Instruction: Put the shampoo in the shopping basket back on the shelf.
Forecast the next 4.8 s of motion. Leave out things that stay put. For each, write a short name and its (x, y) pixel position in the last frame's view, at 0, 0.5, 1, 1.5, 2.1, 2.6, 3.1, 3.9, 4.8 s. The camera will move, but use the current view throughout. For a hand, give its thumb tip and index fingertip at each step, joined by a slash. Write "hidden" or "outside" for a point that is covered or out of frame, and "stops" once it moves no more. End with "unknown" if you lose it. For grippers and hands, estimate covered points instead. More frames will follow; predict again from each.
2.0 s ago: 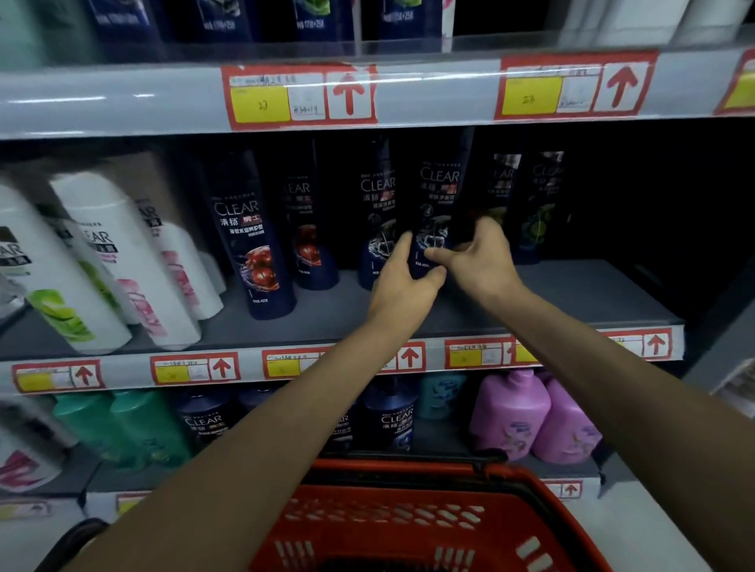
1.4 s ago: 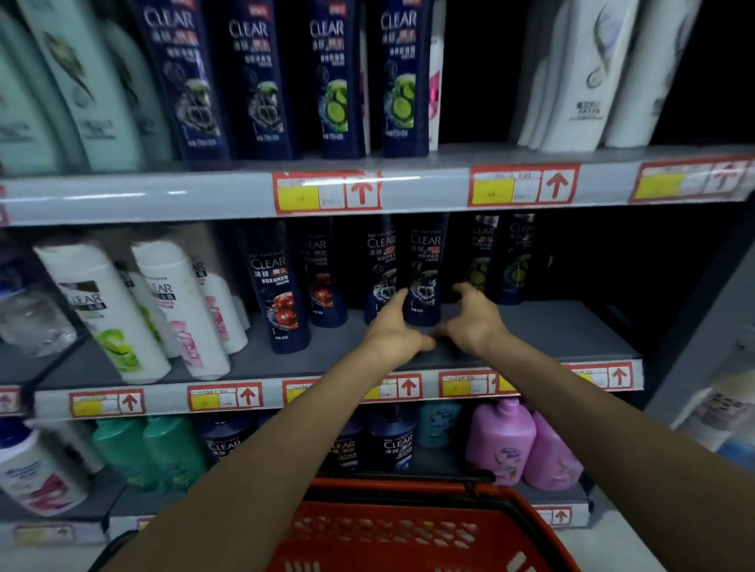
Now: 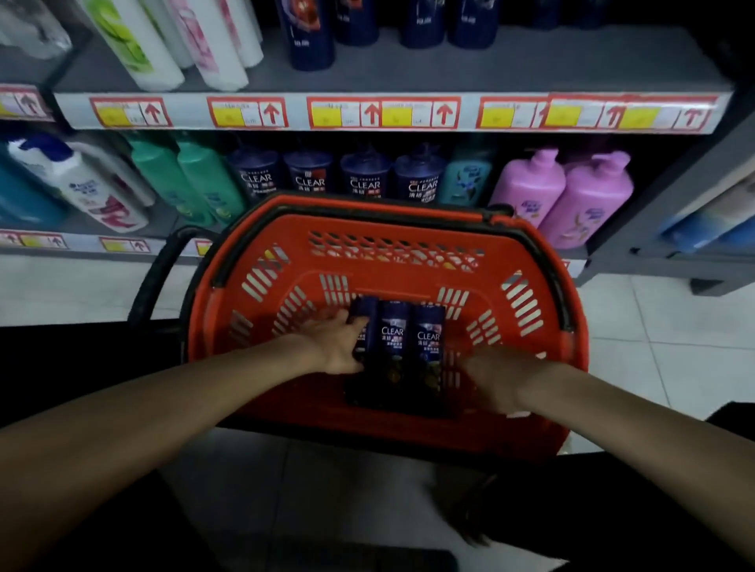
navy Clear shampoo bottle with silver graphic: (362, 344) (364, 348) (363, 338) (374, 302) (363, 265) (390, 251) (437, 228) outside outside
left hand: (367, 366)/(364, 313) (388, 331)/(348, 334) (385, 333)/(366, 315) (394, 298)/(379, 277) (383, 233)/(368, 241) (370, 199)/(378, 232) (394, 185)/(408, 209) (484, 28)/(470, 4) outside
right hand: (470, 395)/(458, 368) (464, 384)/(454, 368) (461, 378)/(446, 359) (409, 363)/(405, 303) (371, 332)/(393, 276) (390, 311)/(396, 275) (440, 268)/(427, 259) (438, 63)/(478, 25) outside

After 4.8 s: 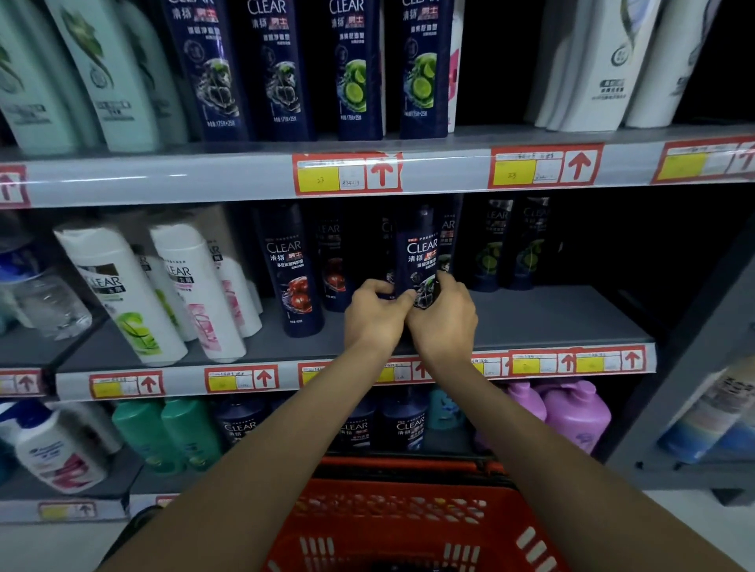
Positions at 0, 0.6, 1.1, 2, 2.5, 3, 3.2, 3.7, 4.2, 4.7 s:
red plastic shopping basket: (395, 525) (395, 525) (395, 525) outside outside outside stops
left hand: (411, 287)/(395, 286) (393, 344)/(380, 306) (365, 480)/(341, 394) outside/(285, 568) outside/(424, 542) outside outside outside outside outside/(589, 508)
right hand: (413, 294)/(435, 273) (412, 335)/(445, 295) (426, 511)/(456, 385) outside outside outside outside outside outside outside

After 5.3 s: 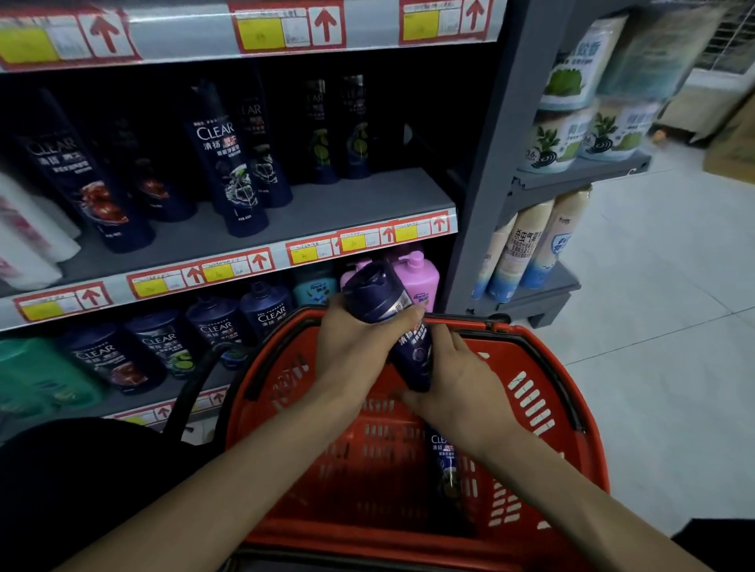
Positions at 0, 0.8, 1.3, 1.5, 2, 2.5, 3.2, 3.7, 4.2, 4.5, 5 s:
navy Clear shampoo bottle with lime graphic: (395, 324) (450, 345) (402, 301) (378, 284) (385, 224) (378, 160) (378, 133) (370, 158) stops
left hand: (422, 317)/(388, 294) (404, 274)/(405, 315) (402, 277)/(398, 274) (395, 272)/(380, 261) (382, 204)/(379, 202) (358, 165)/(356, 153) (356, 190)/(352, 144) (365, 207)/(348, 172) (422, 311)/(397, 253) (451, 410)/(429, 366) (464, 450)/(447, 440)
right hand: (398, 391)/(421, 335) (443, 363)/(420, 351) (401, 295)/(385, 292) (365, 295)/(375, 266) (362, 275)/(382, 246) (357, 200)/(379, 170) (359, 172)/(379, 153) (389, 215)/(409, 169) (440, 343)/(460, 252) (468, 437)/(466, 380) (496, 483)/(490, 465)

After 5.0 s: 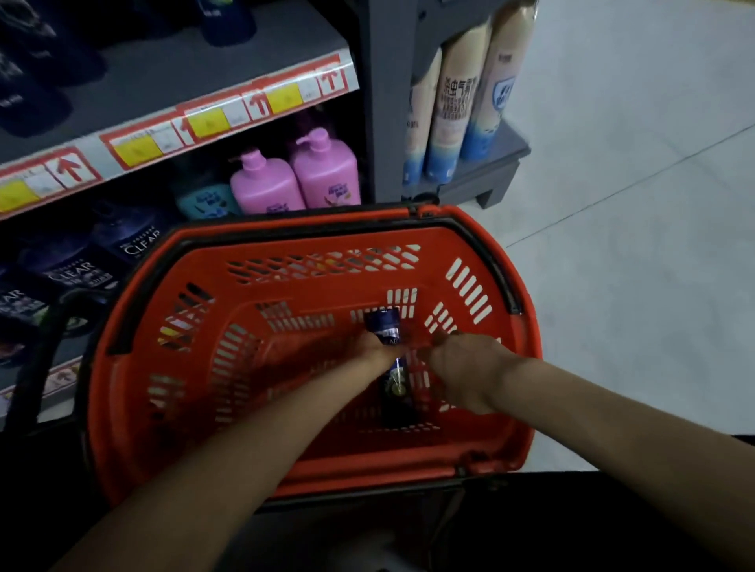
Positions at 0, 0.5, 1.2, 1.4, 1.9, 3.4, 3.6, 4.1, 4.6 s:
navy Clear shampoo bottle with lime graphic: (392, 366) (393, 363) (338, 323) (290, 293) (281, 296) (234, 215) (160, 193) (40, 19) outside
left hand: (407, 351)/(390, 343) (403, 342)/(384, 340) (355, 319)/(338, 296) (322, 281)/(302, 252) (302, 288)/(280, 252) (266, 305)/(251, 252) (233, 287)/(210, 226) (122, 122)/(108, 72) (116, 22)/outside
right hand: (432, 382)/(428, 364) (456, 383)/(437, 359) (428, 369)/(405, 341) (359, 339)/(343, 271) (291, 331)/(318, 284) (196, 250)/(238, 186) (70, 220)/(179, 153) (12, 83)/(78, 62) outside

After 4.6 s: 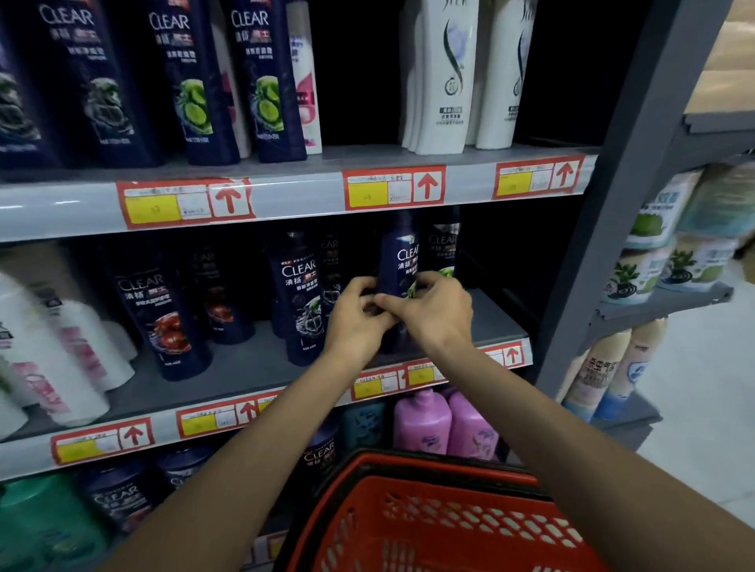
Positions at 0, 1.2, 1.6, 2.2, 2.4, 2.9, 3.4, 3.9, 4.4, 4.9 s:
red plastic shopping basket: (442, 525) (442, 525) (442, 525) outside outside outside outside outside stops
left hand: (397, 317)/(382, 289) (459, 377)/(416, 302) (480, 565)/(436, 439) outside outside outside outside outside outside outside
right hand: (376, 293)/(403, 294) (494, 394)/(524, 297) outside/(587, 438) outside outside outside/(446, 569) outside/(366, 571) outside/(232, 520) outside/(40, 493) outside

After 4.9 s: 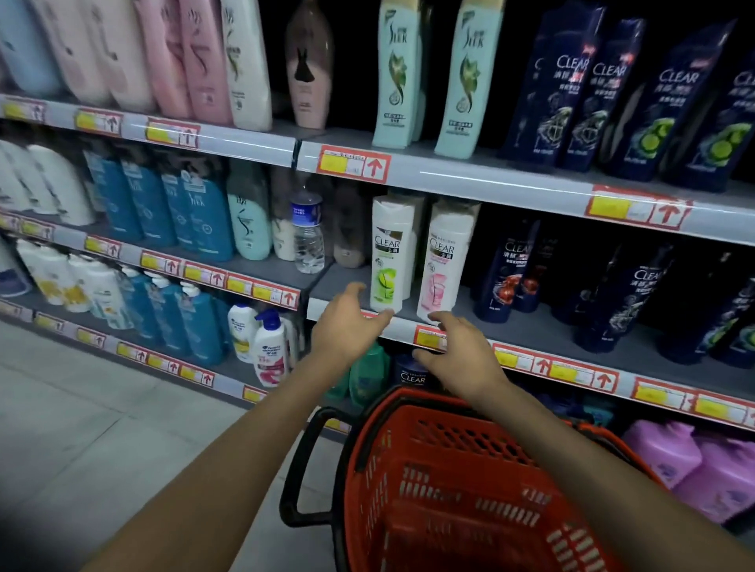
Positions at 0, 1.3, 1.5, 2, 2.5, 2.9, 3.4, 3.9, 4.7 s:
white Clear shampoo bottle with green graphic: (390, 255) (306, 257) (309, 251) (312, 248) (306, 248) (304, 249) (306, 247) (306, 255) (314, 251)
white Clear shampoo bottle with green graphic: (414, 242) (382, 239) (353, 235) (341, 236) (341, 236) (341, 236) (341, 234) (342, 235) (391, 239)
left hand: (393, 309)/(361, 284) (328, 270)/(307, 259) (330, 265)/(310, 253) (333, 260)/(315, 253) (330, 258)/(313, 254) (327, 258)/(309, 253) (329, 260)/(312, 253) (328, 268)/(310, 261) (335, 263)/(314, 255)
right hand: (415, 351)/(430, 314) (372, 277)/(393, 274) (344, 274)/(363, 270) (384, 270)/(410, 269) (391, 265)/(412, 268) (390, 263)/(415, 267) (353, 281)/(361, 267) (338, 271)/(360, 269) (386, 275)/(407, 272)

